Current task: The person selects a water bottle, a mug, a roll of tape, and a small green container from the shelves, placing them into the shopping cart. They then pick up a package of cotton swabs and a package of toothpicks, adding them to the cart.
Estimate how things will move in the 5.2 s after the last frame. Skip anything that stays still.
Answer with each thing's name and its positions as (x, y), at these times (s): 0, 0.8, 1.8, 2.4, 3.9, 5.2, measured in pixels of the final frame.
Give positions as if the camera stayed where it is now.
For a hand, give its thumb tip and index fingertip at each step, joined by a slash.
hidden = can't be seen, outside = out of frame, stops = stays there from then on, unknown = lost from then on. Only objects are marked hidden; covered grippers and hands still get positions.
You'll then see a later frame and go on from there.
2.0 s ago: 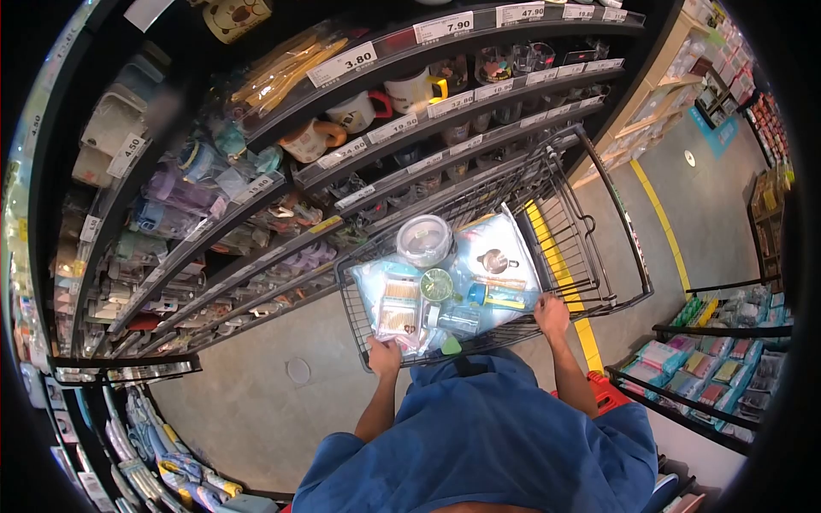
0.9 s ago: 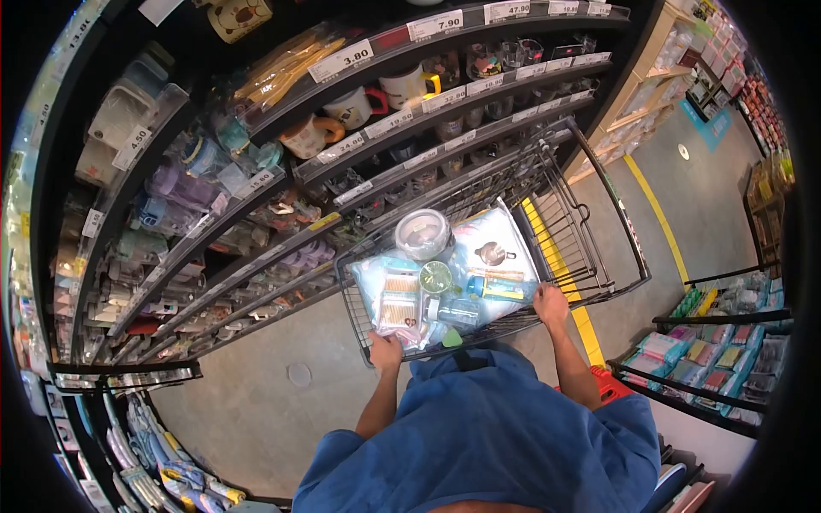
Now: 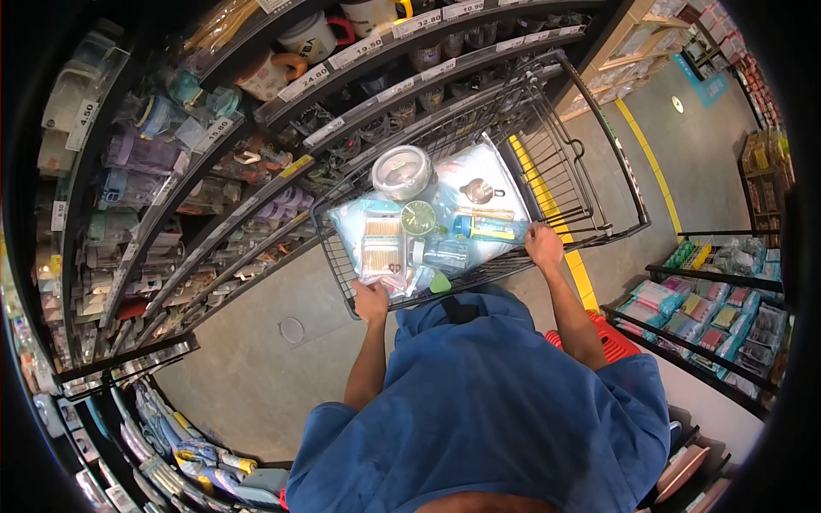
small steel funnel: (478, 191) (478, 191) (478, 191) (478, 191) (422, 42) outside
left hand: (376, 285)/(362, 286) (376, 285)/(362, 285) (384, 269)/(361, 255) (454, 229)/(443, 214) (399, 63)/(397, 28) outside

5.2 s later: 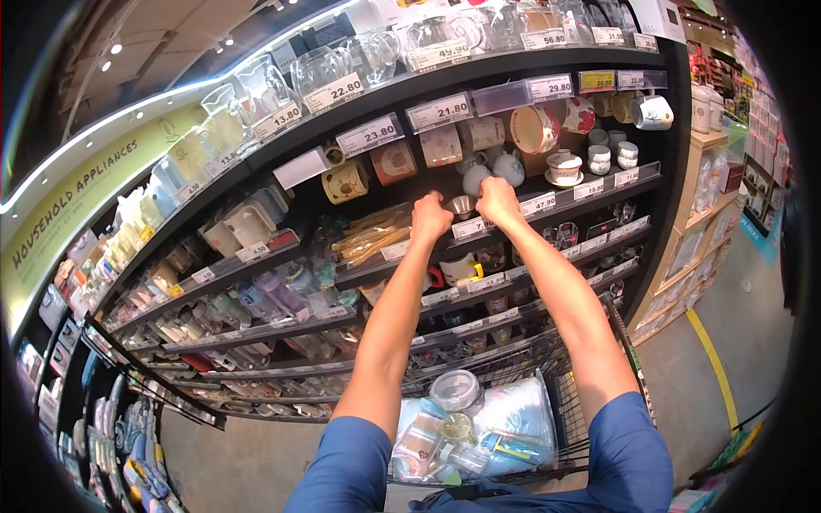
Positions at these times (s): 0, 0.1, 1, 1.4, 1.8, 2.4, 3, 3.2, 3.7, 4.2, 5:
wrapped wooden utensil: (516, 436) (516, 436) (523, 434) (514, 438) (517, 411) (391, 225) (387, 233) (387, 233) (387, 233) (387, 233) (381, 237)
left hand: (443, 214)/(440, 198) (443, 213)/(438, 198) (503, 424)/(504, 416) (505, 432)/(494, 423) (502, 414)/(500, 403) (378, 266)/(356, 228) (347, 302)/(331, 271) (370, 416)/(360, 401) (439, 441)/(436, 430) (356, 346)/(353, 338) (363, 248)/(353, 242)
right hand: (487, 201)/(485, 193) (488, 200)/(487, 191) (546, 432)/(548, 423) (529, 435)/(539, 439) (527, 416)/(538, 411) (413, 240)/(431, 205) (420, 255)/(426, 226) (521, 359)/(521, 350) (502, 439)/(502, 432) (512, 436)/(512, 429) (408, 233)/(411, 222)

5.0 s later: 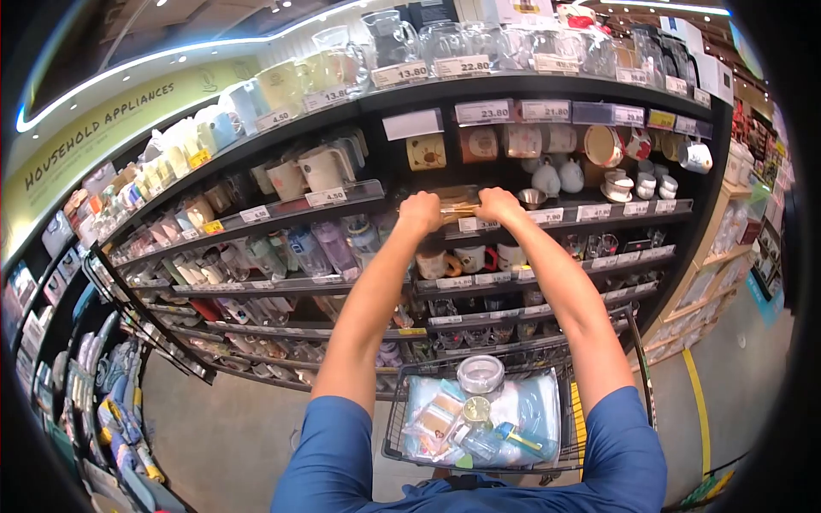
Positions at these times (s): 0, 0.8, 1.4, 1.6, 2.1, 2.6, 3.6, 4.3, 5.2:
black wire shopping cart: (513, 400) (513, 400) (522, 416) (521, 414) (517, 418) (506, 431) (480, 433) (451, 438) (426, 437)
left hand: (440, 215)/(429, 208) (419, 283)/(423, 269) (408, 474)/(391, 455) (408, 473)/(391, 452) (398, 479)/(386, 459) (381, 483)/(369, 466) (345, 474)/(338, 458) (325, 470)/(320, 457) (299, 460)/(296, 450)
right hand: (484, 210)/(486, 202) (514, 255)/(515, 237) (548, 450)/(550, 450) (547, 451)/(548, 452) (538, 459)/(540, 462) (521, 477)/(524, 476) (477, 485)/(481, 486) (449, 486)/(453, 488) (409, 485)/(415, 487)

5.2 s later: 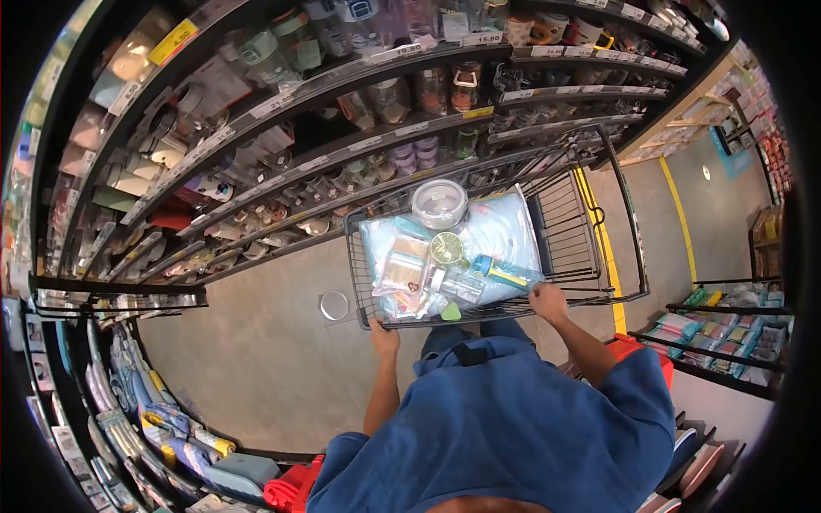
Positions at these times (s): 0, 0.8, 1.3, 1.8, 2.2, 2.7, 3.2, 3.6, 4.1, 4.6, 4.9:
black wire shopping cart: (490, 240) (471, 248) (474, 249) (472, 246) (473, 246) (462, 241) stops
blue water bottle with yellow strap: (504, 273) (504, 273) (504, 273) (504, 273) (504, 273) (467, 277) (483, 274) (435, 216) (328, 138) (330, 124) (326, 126)
left hand: (389, 328)/(380, 319) (367, 336)/(355, 325) (371, 341)/(356, 327) (377, 338)/(361, 324) (394, 328)/(382, 314) (475, 293)/(472, 293) (484, 281)/(485, 282) (439, 248)/(414, 218) (326, 153)/(301, 132) (328, 127)/(326, 132) (324, 171)/(310, 156)
right hand: (534, 294)/(537, 293) (509, 299)/(511, 300) (506, 298)/(508, 299) (505, 297)/(507, 297) (504, 295)/(505, 295) (481, 269)/(487, 257) (477, 274)/(492, 265) (433, 235)/(443, 202) (331, 152)/(326, 123) (333, 131)/(341, 129) (363, 146)/(361, 134)

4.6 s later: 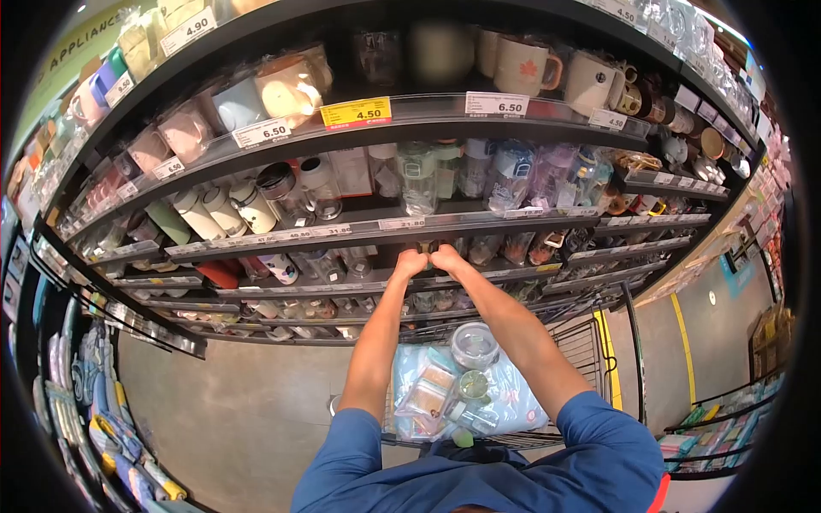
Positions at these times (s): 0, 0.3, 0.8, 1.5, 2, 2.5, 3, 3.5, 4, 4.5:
clear bottle with white lid: (472, 417) (472, 417) (472, 417) (467, 412) (459, 393) (358, 211) (359, 177) (376, 177) (386, 190) hidden
left hand: (430, 256)/(421, 257) (414, 296)/(401, 276) (455, 426)/(454, 415) (456, 413)/(457, 415) (459, 414)/(448, 400) (383, 245)/(337, 213) (375, 204)/(339, 181) (387, 205)/(361, 191) (385, 340)/(373, 324) (442, 415)/(439, 404)
right hand: (429, 259)/(433, 258) (462, 285)/(459, 272) (517, 413)/(515, 406) (473, 424)/(478, 413) (475, 416)/(478, 385) (384, 241)/(390, 197) (384, 206)/(388, 186) (393, 226)/(404, 192) (507, 334)/(505, 323) (496, 410)/(501, 392)

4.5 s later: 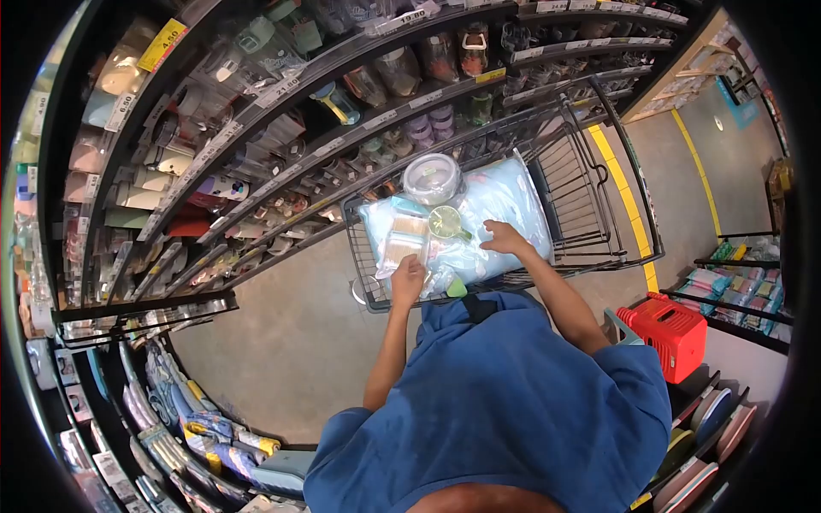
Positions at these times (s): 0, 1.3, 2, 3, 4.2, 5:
green ceramic mug: (445, 222) (179, 5) outside hidden hidden hidden
left hand: (420, 267)/(414, 255) (220, 57)/(130, 40) outside (237, 60)/(212, 42) (426, 299)/(424, 294) (429, 306)/(424, 301)
right hand: (482, 247)/(484, 225) outside outside outside (496, 280)/(500, 277) (495, 297)/(496, 294)

